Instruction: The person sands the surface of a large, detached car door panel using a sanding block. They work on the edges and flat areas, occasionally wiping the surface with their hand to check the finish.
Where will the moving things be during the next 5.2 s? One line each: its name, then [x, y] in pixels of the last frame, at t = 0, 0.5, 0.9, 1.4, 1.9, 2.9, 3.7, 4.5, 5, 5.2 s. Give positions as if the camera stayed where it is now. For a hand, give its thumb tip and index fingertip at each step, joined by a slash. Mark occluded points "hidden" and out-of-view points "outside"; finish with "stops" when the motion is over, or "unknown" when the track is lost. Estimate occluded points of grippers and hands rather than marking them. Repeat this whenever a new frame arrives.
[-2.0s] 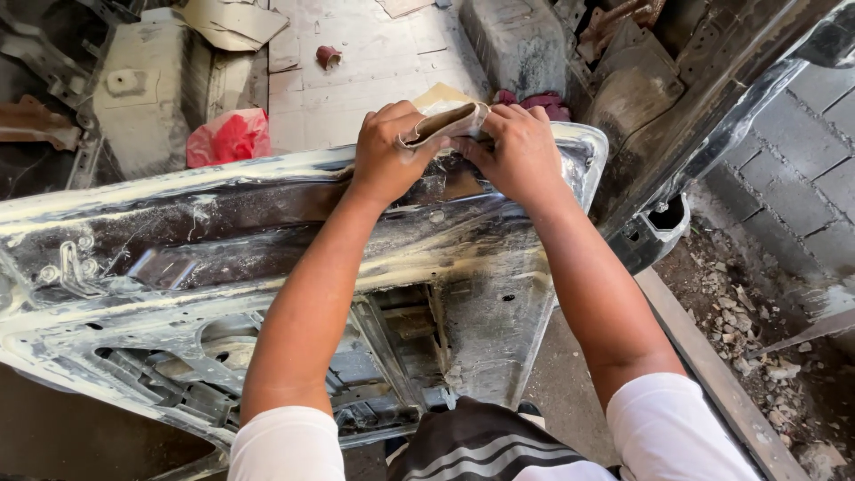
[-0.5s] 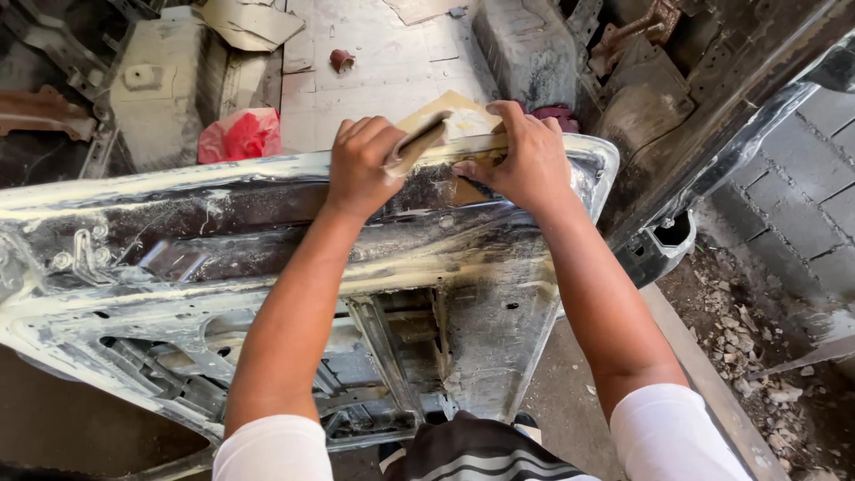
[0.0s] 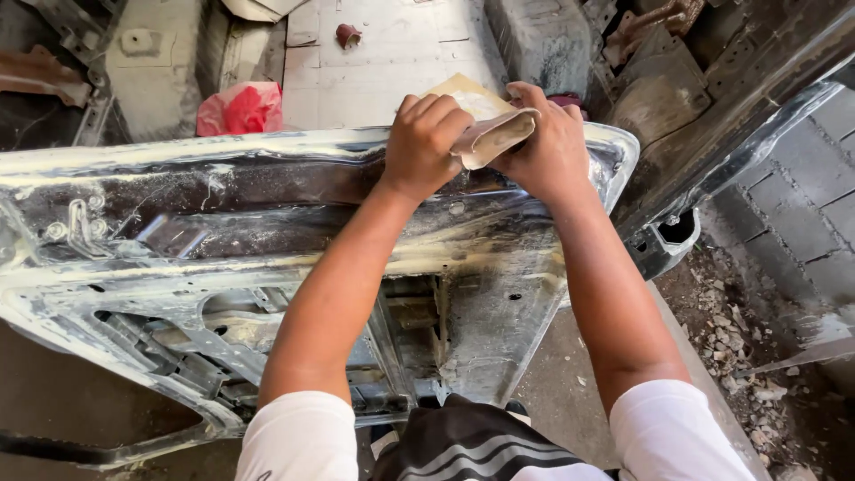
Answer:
folded maroon sandpaper: [492, 138] [447, 132] [387, 121] [378, 123] [419, 122] [385, 123] [427, 114] [411, 123] [377, 129] [444, 121]
left hand: [474, 126]/[457, 131] [459, 126]/[438, 133] [389, 121]/[375, 131] [387, 132]/[373, 133] [420, 123]/[402, 132] [320, 121]/[317, 132] stops
right hand: [483, 157]/[511, 90] [475, 160]/[518, 87] [472, 157]/[517, 82] [444, 155]/[469, 108] [433, 139]/[435, 109] [404, 128]/[416, 111] [428, 123]/[453, 105] [422, 132]/[434, 117] [395, 134]/[404, 122] [443, 136]/[466, 121]

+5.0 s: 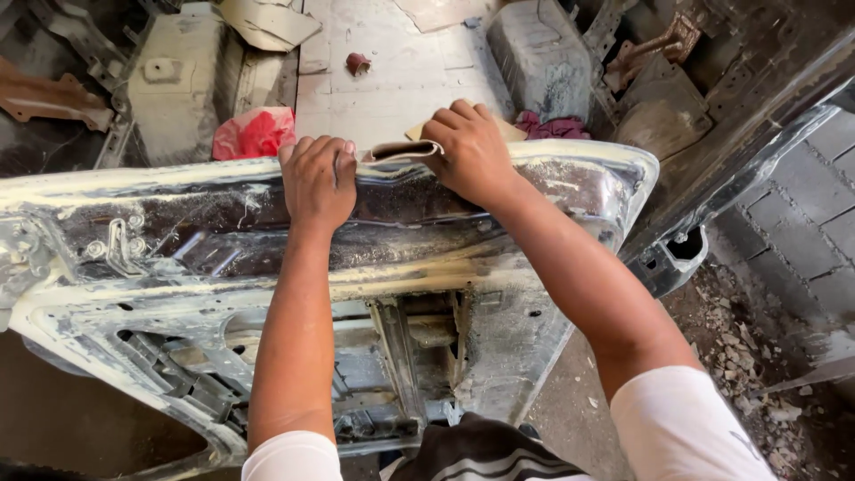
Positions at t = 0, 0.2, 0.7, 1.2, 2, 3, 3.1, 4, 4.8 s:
folded maroon sandpaper: [405, 152] [469, 143] [469, 143] [492, 142] [405, 146] [400, 141] [439, 138] [380, 140] [405, 135]
left hand: [350, 146]/[346, 157] [350, 147]/[348, 157] [346, 149]/[349, 156] [347, 148]/[353, 153] [341, 143]/[350, 156] [322, 145]/[335, 125] [323, 146]/[333, 122] [319, 155]/[324, 118] [280, 162]/[286, 112]
right hand: [421, 156]/[432, 145] [468, 158]/[490, 144] [468, 152]/[484, 139] [484, 156]/[501, 138] [413, 158]/[433, 140] [403, 155]/[416, 138] [438, 153]/[455, 135] [388, 156]/[406, 137] [407, 146]/[424, 128]

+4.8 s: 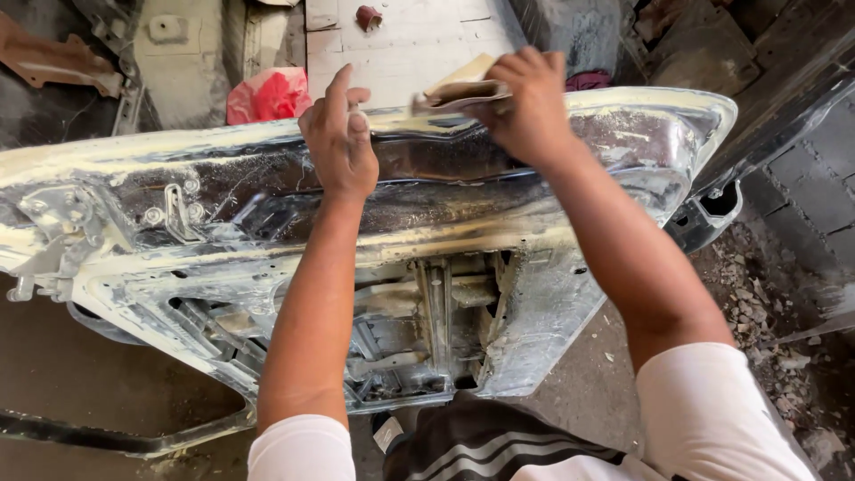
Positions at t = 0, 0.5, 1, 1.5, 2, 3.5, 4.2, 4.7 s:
folded maroon sandpaper: [464, 96] [424, 106] [414, 122] [396, 107] [388, 100] [533, 97] [456, 176] [449, 101]
left hand: [351, 122]/[346, 68] [357, 119]/[347, 69] [351, 123]/[354, 72] [348, 129]/[350, 68] [351, 135]/[342, 67] [369, 154]/[354, 69] [429, 160]/[437, 151] [437, 121]/[431, 124]
right hand: [465, 109]/[485, 88] [432, 117]/[452, 95] [444, 115]/[443, 104] [421, 119]/[422, 97] [403, 117]/[415, 87] [522, 111]/[529, 90] [515, 133]/[535, 71] [494, 146]/[521, 101]

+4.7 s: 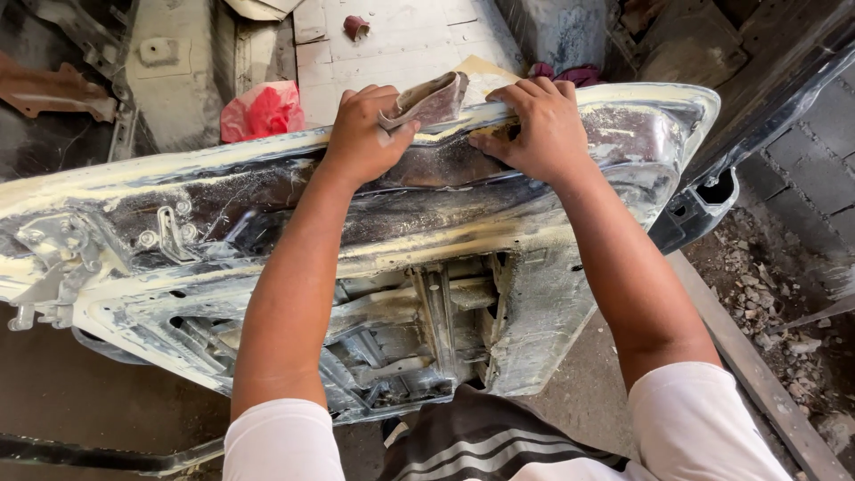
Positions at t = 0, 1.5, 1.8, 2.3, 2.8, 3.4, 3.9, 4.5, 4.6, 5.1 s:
folded maroon sandpaper: [425, 103] [473, 125] [387, 120] [443, 117] [477, 119] [405, 123] [413, 110] [410, 109] [423, 109] [446, 109]
left hand: [415, 124]/[409, 127] [464, 117]/[433, 129] [389, 125]/[369, 133] [437, 114]/[421, 122] [456, 105]/[448, 122] [414, 107]/[418, 90] [410, 132]/[404, 124] [405, 121]/[385, 136] [416, 118]/[396, 132] [444, 122]/[420, 129]
right hand: [471, 145]/[495, 98] [473, 146]/[499, 103] [470, 147]/[496, 101] [467, 151]/[495, 105] [474, 152]/[499, 108] [471, 154]/[498, 93] [467, 150]/[494, 103] [465, 151]/[495, 104] [465, 151]/[494, 103] [467, 151]/[499, 72]

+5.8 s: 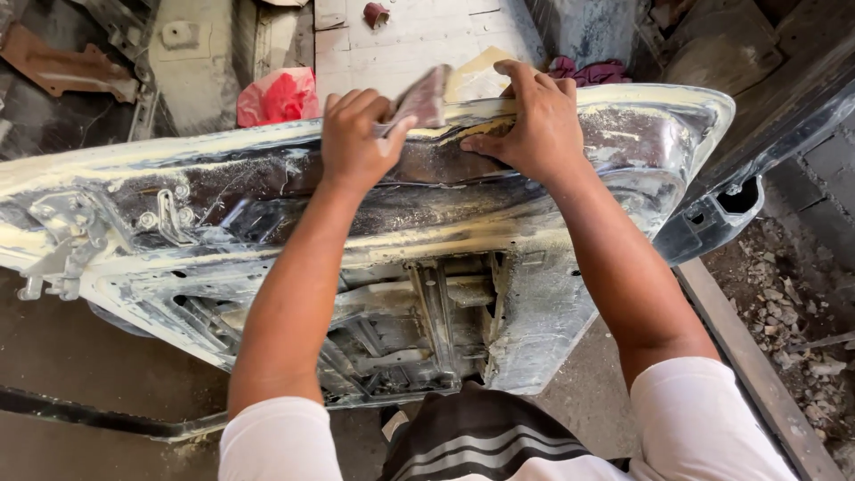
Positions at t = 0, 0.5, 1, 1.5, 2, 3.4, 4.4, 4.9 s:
folded maroon sandpaper: [418, 103] [404, 95] [416, 124] [473, 135] [230, 93] [385, 102] [468, 81] [481, 77]
left hand: [412, 117]/[392, 125] [407, 104]/[396, 105] [420, 109]/[397, 122] [455, 118]/[437, 120] [264, 113]/[243, 85] [403, 122]/[395, 102] [477, 98]/[478, 83] [489, 95]/[488, 84]
right hand: [466, 151]/[500, 68] [468, 144]/[501, 66] [471, 148]/[502, 74] [484, 146]/[500, 76] [449, 143]/[475, 85] [459, 171]/[491, 100] [477, 166]/[504, 110] [599, 148]/[650, 90]

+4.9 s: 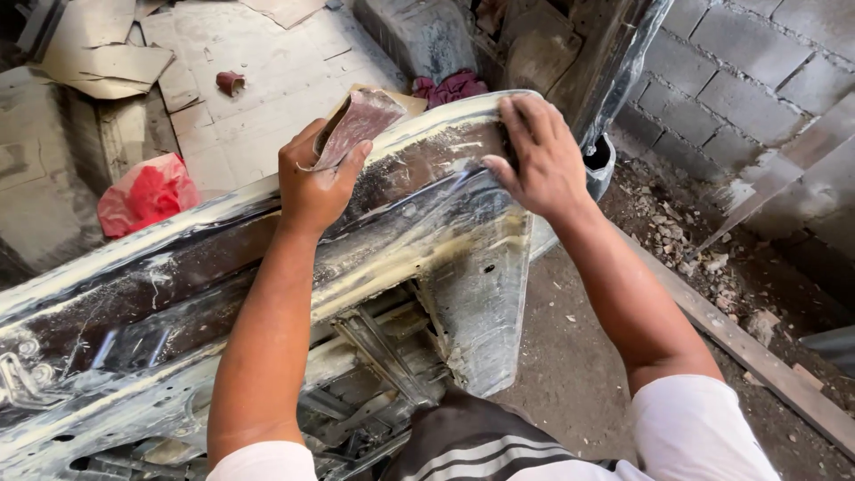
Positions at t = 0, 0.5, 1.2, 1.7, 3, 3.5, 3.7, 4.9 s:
folded maroon sandpaper: [353, 128] [335, 127] [340, 129] [332, 122] [302, 143] [336, 137] [353, 133] [344, 116]
left hand: [366, 143]/[361, 132] [352, 137]/[344, 124] [358, 139]/[347, 122] [350, 136]/[339, 118] [323, 157]/[312, 139] [354, 150]/[345, 131] [369, 147]/[361, 129] [358, 132]/[351, 117]
right hand: [484, 157]/[509, 95] [352, 259]/[343, 201] [432, 198]/[444, 125] [522, 143]/[569, 103] [346, 240]/[354, 173] [437, 186]/[465, 121] [473, 178]/[506, 117] [489, 135]/[524, 91]

